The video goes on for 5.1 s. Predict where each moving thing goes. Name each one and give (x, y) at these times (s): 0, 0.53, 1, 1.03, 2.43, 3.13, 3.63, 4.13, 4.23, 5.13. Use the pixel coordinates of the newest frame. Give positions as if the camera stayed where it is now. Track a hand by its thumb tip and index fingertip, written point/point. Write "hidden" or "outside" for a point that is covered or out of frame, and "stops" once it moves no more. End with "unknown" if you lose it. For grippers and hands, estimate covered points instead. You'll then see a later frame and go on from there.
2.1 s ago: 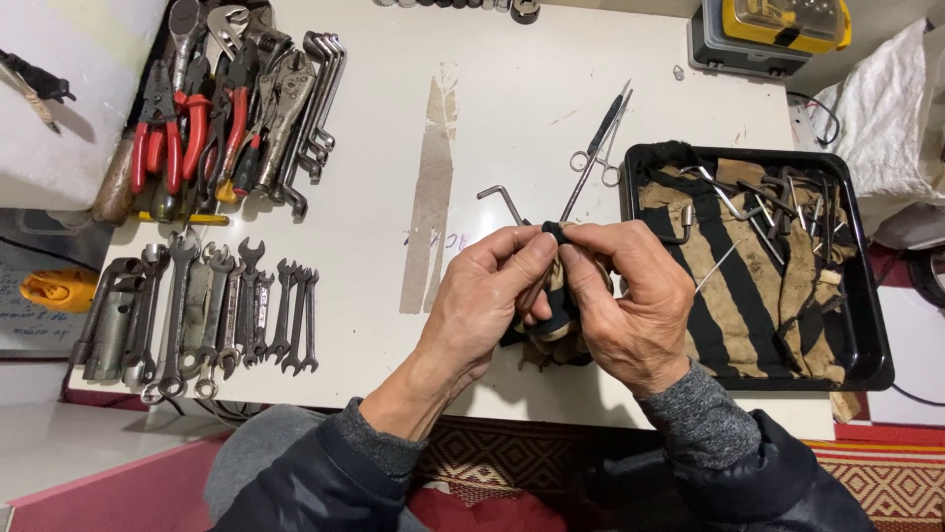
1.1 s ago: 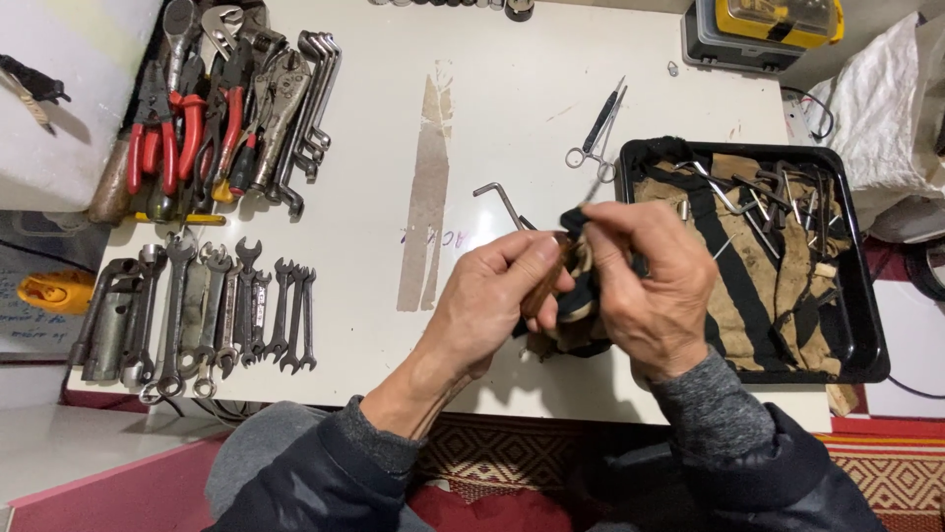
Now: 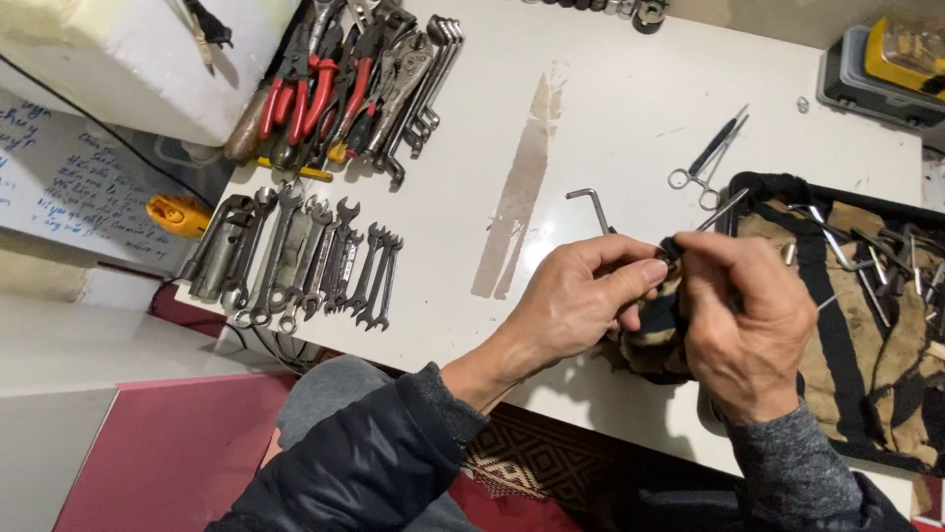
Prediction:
black and tan striped rag: (656, 322) (643, 329) (637, 330) (637, 330) (679, 306) (671, 308) (635, 291) (659, 281) (633, 281) (689, 276)
screwdriver with translucent orange handle: (682, 242) (672, 245) (663, 246) (663, 246) (652, 262) (638, 258) (605, 243) (589, 232) (585, 225) (659, 293)
left hand: (660, 269)/(668, 274) (646, 243)/(664, 261) (650, 246)/(646, 292) (650, 245)/(646, 291) (654, 272)/(647, 297) (624, 252)/(636, 273) (590, 230)/(619, 240) (601, 236)/(598, 224) (595, 233)/(595, 225) (622, 312)/(635, 303)
right hand: (700, 250)/(688, 238) (686, 254)/(675, 243) (681, 254)/(670, 243) (680, 254)/(668, 242) (741, 229)/(732, 211) (734, 231)/(735, 214) (621, 344)/(612, 306) (661, 291)/(645, 255) (626, 305)/(620, 271) (702, 257)/(718, 227)

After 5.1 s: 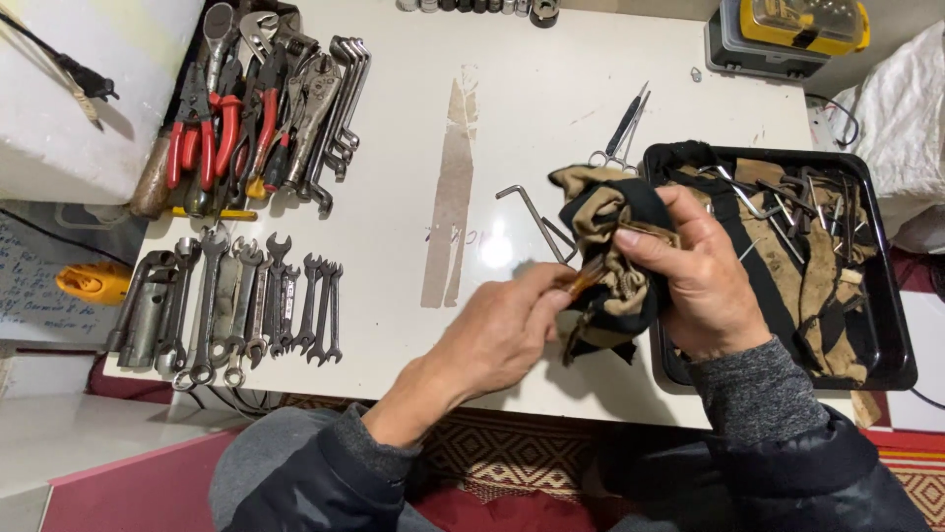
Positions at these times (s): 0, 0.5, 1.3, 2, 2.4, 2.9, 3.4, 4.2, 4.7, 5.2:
black and tan striped rag: (613, 254) (580, 263) (613, 250) (618, 252) (592, 257) (619, 274) (618, 266) (591, 257) (620, 259) (609, 263)
screwdriver with translucent orange handle: (591, 275) (545, 231) hidden hidden hidden hidden hidden hidden (576, 256) (564, 283)
left hand: (559, 300)/(572, 288) (527, 238)/(558, 235) (571, 259)/(593, 243) (590, 265)/(610, 251) (569, 253)/(594, 251) (577, 259)/(595, 270) (588, 260)/(604, 256) (566, 240)/(587, 240) (573, 236)/(586, 225) (571, 253)/(591, 250)
right hand: (620, 234)/(630, 203) (550, 286)/(561, 236) (596, 235)/(610, 217) (592, 228)/(603, 207) (586, 253)/(586, 235) (621, 207)/(620, 194) (613, 208)/(621, 185) (588, 257)/(587, 235) (622, 233)/(624, 211) (596, 243)/(605, 221)

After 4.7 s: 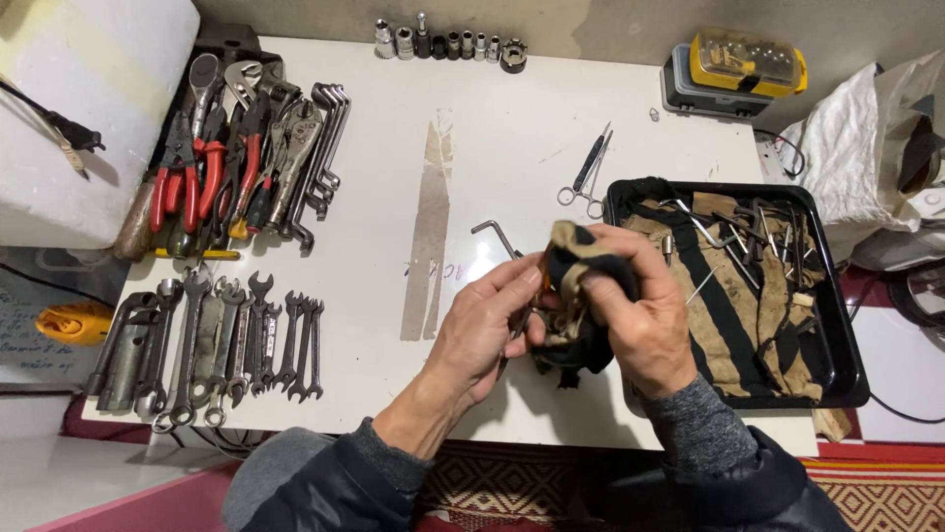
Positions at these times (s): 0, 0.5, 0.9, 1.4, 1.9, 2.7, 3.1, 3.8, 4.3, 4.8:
black and tan striped rag: (579, 293) (569, 296) (569, 298) (593, 297) (597, 306) (597, 308) (585, 320) (597, 325) (574, 299) (591, 302)
screwdriver with translucent orange handle: (540, 290) (532, 314) (532, 318) (541, 304) (559, 297) (553, 297) (551, 289) (554, 307) (553, 300) (551, 293)
left hand: (535, 272)/(549, 259) (537, 286)/(556, 281) (544, 274)/(562, 274) (540, 269)/(559, 274) (562, 284)/(577, 285) (557, 285)/(568, 282) (562, 292)/(566, 275) (563, 292)/(562, 299) (537, 276)/(557, 286) (548, 277)/(568, 276)
right hand: (579, 268)/(580, 249) (556, 278)/(563, 258) (561, 286)/(566, 242) (590, 252)/(590, 218) (603, 235)/(598, 238) (587, 249)/(580, 276) (581, 252)/(577, 279) (593, 257)/(589, 280) (555, 292)/(564, 247) (595, 273)/(584, 225)

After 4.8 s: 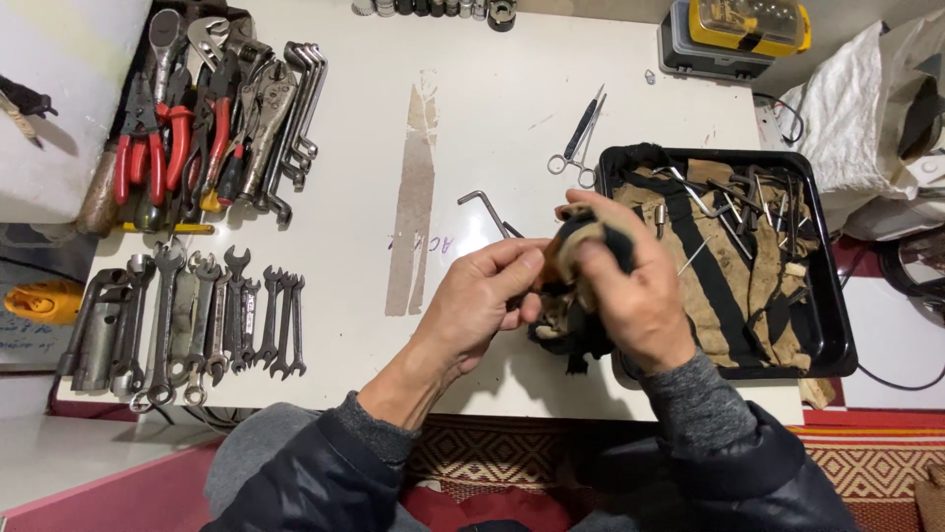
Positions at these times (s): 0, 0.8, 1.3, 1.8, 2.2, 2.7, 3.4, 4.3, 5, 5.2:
black and tan striped rag: (582, 275) (569, 270) (569, 273) (583, 283) (571, 275) (587, 247) (552, 271) (567, 253) (547, 254) (562, 257)
screwdriver with translucent orange handle: (540, 266) hidden hidden (541, 268) (536, 261) (529, 252) (507, 272) (492, 252) hidden hidden
left hand: (537, 249)/(558, 247) (540, 272)/(554, 255) (542, 269)/(554, 247) (544, 265)/(553, 245) (552, 280)/(556, 256) (537, 249)/(538, 240) (552, 275)/(548, 246) (524, 258)/(520, 237) (523, 287)/(558, 264) (550, 268)/(571, 278)
right hand: (586, 244)/(575, 193) (562, 244)/(569, 220) (561, 244)/(561, 207) (608, 209)/(589, 211) (568, 234)/(559, 210) (604, 221)/(596, 176) (573, 263)/(542, 207) (630, 210)/(581, 172) (536, 260)/(536, 200) (546, 228)/(547, 199)

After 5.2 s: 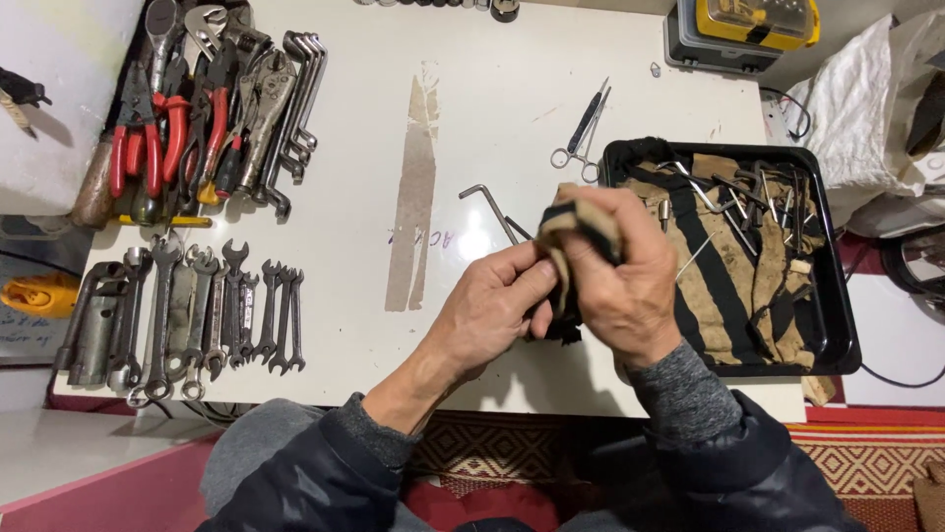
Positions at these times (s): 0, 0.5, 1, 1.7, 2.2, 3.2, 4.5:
black and tan striped rag: (567, 254) (552, 257) (602, 258) (590, 269) (574, 294) (556, 282) (567, 305)
left hand: (554, 265)/(575, 276) (546, 265)/(564, 264) (535, 245)/(555, 247) (551, 257)/(573, 283) (554, 277)/(551, 267) (538, 269)/(553, 283) (546, 262)/(554, 274)
right hand: (551, 224)/(552, 194) (553, 250)/(544, 204) (632, 205)/(597, 179) (573, 240)/(565, 212) (581, 211)/(566, 254) (559, 259)/(550, 267) (597, 205)/(581, 225)

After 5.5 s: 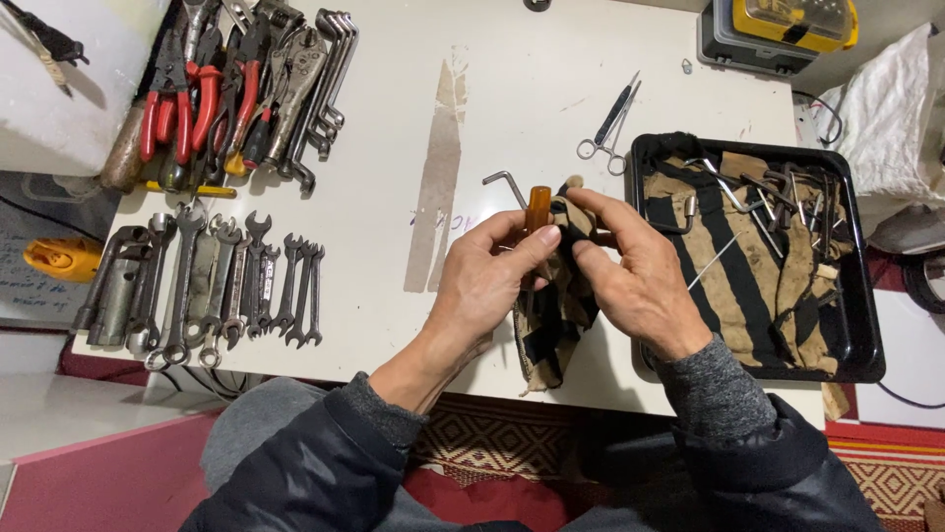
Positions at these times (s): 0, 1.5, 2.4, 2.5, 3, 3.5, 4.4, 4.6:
black and tan striped rag: (552, 296) (589, 234) (592, 242) (595, 251) (541, 317) (543, 323) (538, 199) (528, 214)
screwdriver with translucent orange handle: (534, 245) (544, 212) (568, 235) (569, 244) (534, 215) (583, 221) hidden hidden
left hand: (559, 228)/(551, 219) (522, 205)/(509, 223) (570, 246)/(561, 248) (577, 257)/(559, 250) (526, 210)/(526, 210) (541, 275)/(493, 237) (558, 238)/(526, 162) (548, 221)/(515, 165)
right hand: (582, 247)/(570, 190) (616, 227)/(612, 205) (592, 212)/(619, 195) (582, 207)/(616, 199) (580, 221)/(592, 205) (584, 239)/(557, 236) (555, 235)/(549, 268) (545, 265)/(535, 290)

